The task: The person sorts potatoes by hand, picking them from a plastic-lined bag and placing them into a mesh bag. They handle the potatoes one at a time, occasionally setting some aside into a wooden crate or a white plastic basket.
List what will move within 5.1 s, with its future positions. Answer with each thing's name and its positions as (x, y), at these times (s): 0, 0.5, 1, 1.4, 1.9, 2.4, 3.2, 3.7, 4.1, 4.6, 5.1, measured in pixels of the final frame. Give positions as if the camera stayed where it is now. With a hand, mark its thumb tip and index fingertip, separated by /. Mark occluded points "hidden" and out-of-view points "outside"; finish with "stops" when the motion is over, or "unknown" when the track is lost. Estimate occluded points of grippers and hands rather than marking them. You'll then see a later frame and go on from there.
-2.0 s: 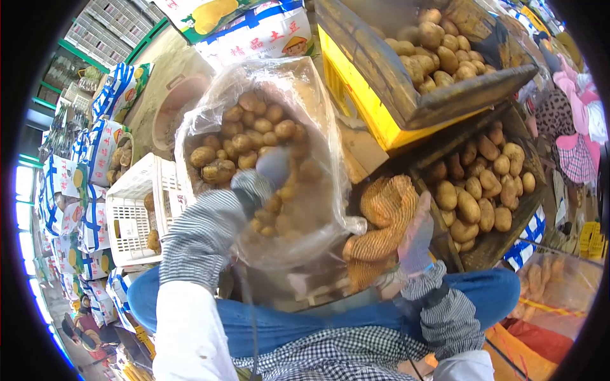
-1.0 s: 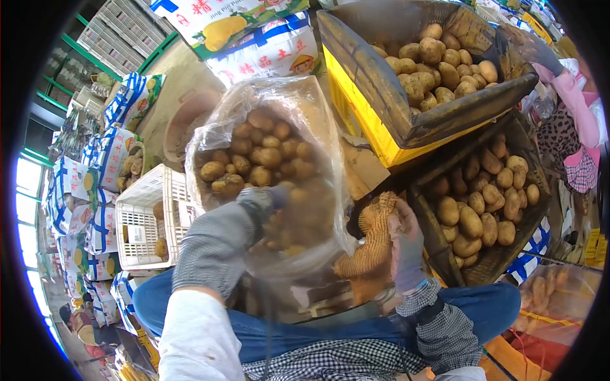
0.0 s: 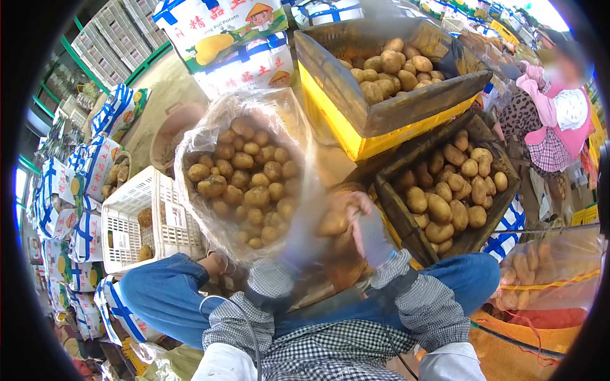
orange mesh bag: (345, 243) (350, 244) (342, 217) (349, 231) (347, 242) (352, 236) (348, 236) (343, 226) (345, 226) (344, 221) (337, 211)
large oval potato: (333, 221) (336, 227) (318, 234) (321, 232) (326, 229) (330, 226) (324, 219) (316, 210) (317, 201) (370, 77) hidden
left hand: (347, 232)/(342, 201) (338, 235)/(334, 198) (321, 215)/(336, 209) (303, 207)/(330, 205) (330, 225)/(333, 207) (325, 217)/(333, 210) (335, 223)/(335, 207) (329, 212)/(324, 198) (327, 211)/(322, 192) (294, 71)/(298, 67) (280, 190)/(281, 182)
right hand: (348, 206)/(346, 197) (346, 207)/(345, 200) (331, 231)/(324, 220) (347, 206)/(344, 198) (342, 209)/(339, 198) (351, 200)/(347, 193) (348, 198)/(338, 193) (342, 207)/(340, 187) (353, 194)/(349, 184) (369, 189)/(363, 181) (357, 186)/(350, 182)

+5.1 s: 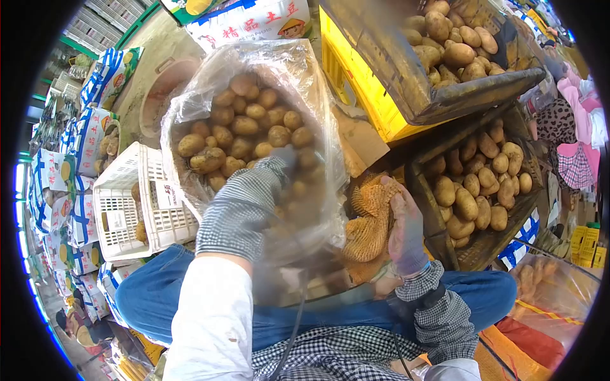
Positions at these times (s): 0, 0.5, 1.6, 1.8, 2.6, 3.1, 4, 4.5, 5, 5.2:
orange mesh bag: (369, 222) (375, 240) (377, 299) (375, 282) (375, 261) (373, 255) (379, 232) (371, 241) (369, 264) (371, 263)
large oblong potato: hidden (334, 196) (345, 256) (352, 258) (352, 245) (358, 249) (341, 251) (333, 251) (339, 254) (345, 266)
left hand: (290, 164)/(291, 154) (325, 194)/(346, 177) (367, 277)/(358, 235) (359, 275)/(349, 231) (361, 269)/(346, 227) (358, 262)/(347, 232) (358, 264)/(354, 245) (350, 269)/(349, 245) (358, 265)/(354, 235) (360, 285)/(367, 249)
right hand: (399, 194)/(387, 182) (411, 204)/(399, 181) (382, 238)/(367, 222) (374, 232)/(360, 222) (400, 213)/(384, 198) (393, 205)/(382, 195) (360, 245)/(346, 232) (365, 254)/(355, 245) (365, 236)/(360, 228) (369, 238)/(363, 229)

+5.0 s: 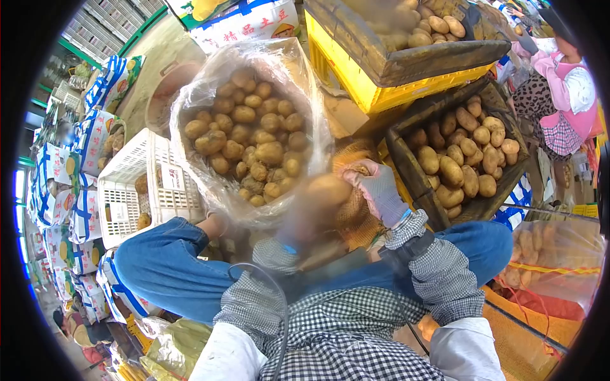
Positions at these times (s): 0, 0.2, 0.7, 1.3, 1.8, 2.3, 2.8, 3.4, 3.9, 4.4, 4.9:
orange mesh bag: (355, 202) (356, 200) (352, 203) (343, 199) (348, 189) (345, 184) (349, 164) (363, 198) (351, 164) (359, 190) (355, 183)
large oblong potato: (326, 191) (329, 188) (320, 183) (319, 178) (312, 176) (307, 183) (319, 177) (335, 176) (326, 170) (368, 62) hidden
left hand: (343, 195)/(340, 179) (343, 199)/(349, 178) (311, 186)/(310, 170) (322, 190)/(321, 173) (305, 184)/(307, 165) (319, 181)/(311, 164) (327, 171)/(337, 164) (313, 160)/(345, 173) (303, 158)/(346, 169) (346, 47)/(381, 49) (265, 134)/(259, 125)
right hand: (348, 174)/(343, 169) (351, 174)/(346, 169) (374, 154)/(362, 151) (339, 169)/(336, 152) (361, 159)/(356, 146) (342, 172)/(338, 161) (330, 189)/(328, 174) (361, 149)/(350, 144) (342, 171)/(332, 160) (355, 158)/(357, 142) (376, 156)/(371, 139)

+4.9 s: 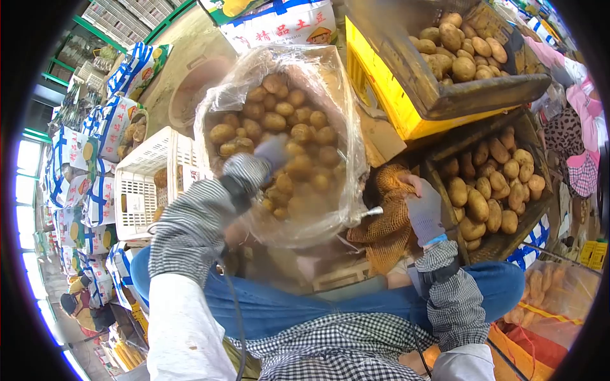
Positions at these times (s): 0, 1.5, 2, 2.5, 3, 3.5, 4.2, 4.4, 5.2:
orange mesh bag: (386, 217) (408, 211) (399, 218) (397, 222) (398, 203) (395, 219) (397, 227) (402, 221) (400, 222)
large rounded potato: (299, 167) (374, 201) (384, 213) (377, 208) (369, 207) (367, 202) (377, 210) (369, 199) (375, 212)
left hand: (296, 151)/(290, 140) (387, 219)/(374, 182) (390, 234)/(385, 190) (386, 233)/(377, 185) (387, 228)/(373, 201) (383, 207)/(378, 182) (392, 203)/(386, 188) (356, 177)/(377, 175) (390, 218)/(376, 189)
right hand: (410, 192)/(408, 173) (408, 191)/(403, 179) (410, 180)/(403, 174) (403, 190)/(398, 181) (376, 208)/(376, 198) (390, 199)/(391, 190) (393, 195)/(398, 185) (413, 185)/(411, 180) (401, 191)/(402, 185)

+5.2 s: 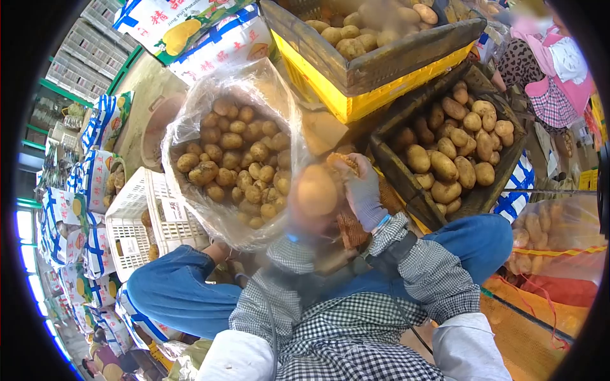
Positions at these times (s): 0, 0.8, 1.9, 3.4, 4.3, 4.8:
orange mesh bag: (346, 195) (349, 201) (360, 194) (338, 162) (338, 186) (346, 175)
large rounded potato: (316, 191) (330, 195) (323, 182) (318, 168) (312, 189) (315, 192)
left hand: (332, 194)/(313, 171) (346, 197)/(321, 179) (352, 186)/(337, 169) (334, 173)/(328, 146) (338, 202)/(334, 188) (341, 211)/(336, 189)
right hand: (338, 166)/(339, 161) (340, 172)/(343, 166) (365, 166)/(363, 158) (339, 176)/(333, 160) (332, 176)/(335, 170) (325, 184)/(332, 175)

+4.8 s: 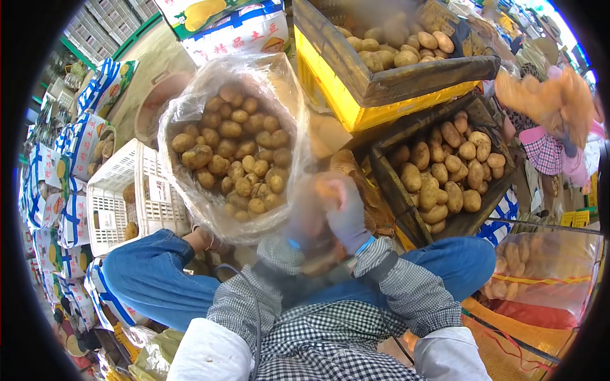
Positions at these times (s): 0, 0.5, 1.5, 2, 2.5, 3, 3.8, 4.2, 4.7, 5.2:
orange mesh bag: (351, 181) (350, 184) (349, 190) (344, 201) (343, 187) (348, 198) (334, 204) (345, 213) (346, 212) (353, 194)
large rounded potato: (317, 193) (315, 187) (314, 194) (313, 192) (313, 199) (308, 192) (314, 199) (321, 204) (324, 200) (332, 185)
left hand: (341, 216)/(338, 193) (311, 182)/(325, 177) (338, 211)/(336, 195) (321, 193)/(324, 185) (337, 226)/(340, 206) (286, 180)/(310, 174) (322, 182)/(332, 181) (311, 189)/(336, 189) (312, 192)/(333, 194) (331, 186)/(334, 177)
right hand: (329, 187)/(336, 180) (329, 188)/(328, 178) (326, 184)/(334, 177) (339, 176)/(341, 169) (325, 191)/(329, 182) (356, 167)/(354, 161) (325, 191)/(327, 180) (332, 188)/(332, 178) (339, 184)/(336, 180) (360, 177)/(357, 160)

